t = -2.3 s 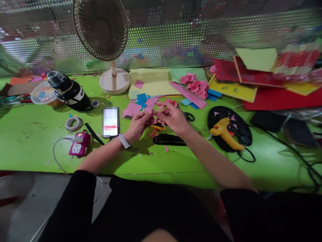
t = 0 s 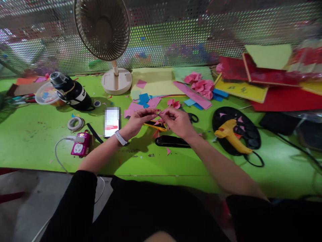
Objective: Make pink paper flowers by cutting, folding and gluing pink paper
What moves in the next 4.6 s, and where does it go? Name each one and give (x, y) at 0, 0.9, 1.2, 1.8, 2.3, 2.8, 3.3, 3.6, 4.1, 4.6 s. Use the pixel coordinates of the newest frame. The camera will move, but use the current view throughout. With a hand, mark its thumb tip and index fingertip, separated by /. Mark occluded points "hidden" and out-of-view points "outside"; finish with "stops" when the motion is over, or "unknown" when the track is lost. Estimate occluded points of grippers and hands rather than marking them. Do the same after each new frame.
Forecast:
right hand: (159, 115)/(159, 117) (159, 114)/(159, 114) (162, 111)/(163, 113) (162, 113)/(161, 104) (160, 114)/(159, 101) (159, 116)/(159, 101) (160, 116)/(158, 99) (159, 116)/(158, 99) (157, 117)/(155, 108) (158, 116)/(157, 117)

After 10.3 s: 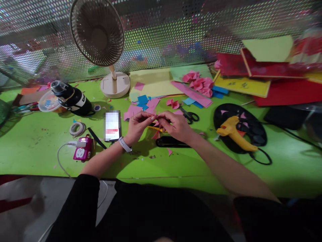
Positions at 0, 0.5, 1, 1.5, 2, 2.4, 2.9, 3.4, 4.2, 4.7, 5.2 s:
small folded pink paper petal: (156, 117) (155, 116) (146, 107) (156, 119) (156, 121) (164, 120) (159, 117) (156, 113) (157, 115) (156, 116) (155, 116)
left hand: (155, 118)/(153, 118) (155, 118)/(153, 117) (146, 108)/(143, 112) (157, 120)/(151, 123) (150, 112)/(151, 120) (161, 121)/(161, 120) (157, 117)/(158, 117) (154, 114)/(154, 113) (156, 118)/(155, 117) (156, 118)/(155, 117) (155, 117)/(152, 119)
right hand: (157, 120)/(154, 120) (157, 120)/(154, 120) (163, 115)/(163, 117) (166, 114)/(166, 117) (161, 124)/(159, 124) (163, 110)/(162, 110) (164, 110)/(162, 108) (159, 115)/(158, 116) (158, 118)/(155, 118) (157, 120)/(154, 120) (155, 122)/(152, 119)

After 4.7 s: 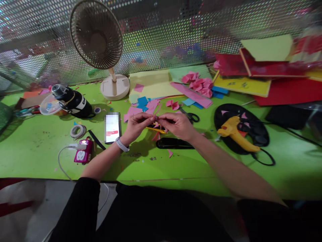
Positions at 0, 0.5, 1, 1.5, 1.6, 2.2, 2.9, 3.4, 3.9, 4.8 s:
small folded pink paper petal: (156, 118) (154, 118) (155, 119) (155, 119) (155, 119) (157, 121) (156, 120) (156, 120) (147, 110) (151, 113)
left hand: (155, 120)/(154, 118) (155, 119)/(151, 121) (154, 120)/(151, 121) (156, 121)/(155, 120) (156, 121)/(154, 120) (156, 123)/(154, 121) (156, 124)/(154, 122) (156, 122)/(150, 123) (146, 111)/(141, 114) (151, 115)/(144, 117)
right hand: (156, 122)/(153, 122) (155, 124)/(152, 121) (154, 124)/(152, 123) (156, 124)/(153, 124) (156, 124)/(153, 123) (156, 124)/(153, 126) (156, 124)/(155, 126) (155, 124)/(153, 124) (179, 104)/(175, 105) (195, 102)/(197, 99)

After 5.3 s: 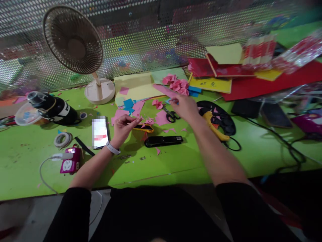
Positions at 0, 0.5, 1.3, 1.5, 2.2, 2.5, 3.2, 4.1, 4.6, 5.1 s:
yellow hot glue gun: (212, 125) (212, 125) (212, 125) (212, 125) (212, 125) (212, 125) (212, 125) (208, 122) (206, 125) (184, 118)
partly assembled pink paper flower: (157, 104) (157, 104) (157, 104) (157, 104) (152, 107) (146, 120) (145, 123) (142, 127) (142, 123) (138, 119)
small folded pink paper petal: (140, 119) (144, 123) (145, 125) (143, 124) (141, 120) (141, 121) hidden hidden hidden hidden
left hand: (140, 121)/(135, 122) (145, 127)/(141, 126) (145, 129)/(145, 128) (144, 127)/(142, 125) (141, 123)/(140, 122) (142, 124)/(140, 124) (137, 142)/(135, 140) (137, 130)/(137, 130) (142, 128)/(137, 126) (142, 125)/(136, 124)
right hand: (170, 103)/(169, 102) (150, 124)/(144, 123) (148, 128)/(144, 128) (157, 110)/(153, 112) (156, 109)/(155, 109) (151, 120)/(150, 119) (151, 123)/(149, 123) (207, 130)/(213, 124) (205, 132)/(209, 125) (170, 125)/(170, 123)

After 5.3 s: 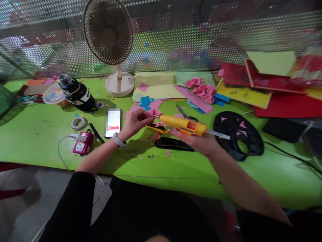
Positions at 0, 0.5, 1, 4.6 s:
right hand: (169, 132)/(169, 127) (169, 129)/(167, 127) (170, 128)/(171, 127) (171, 131)/(177, 131)

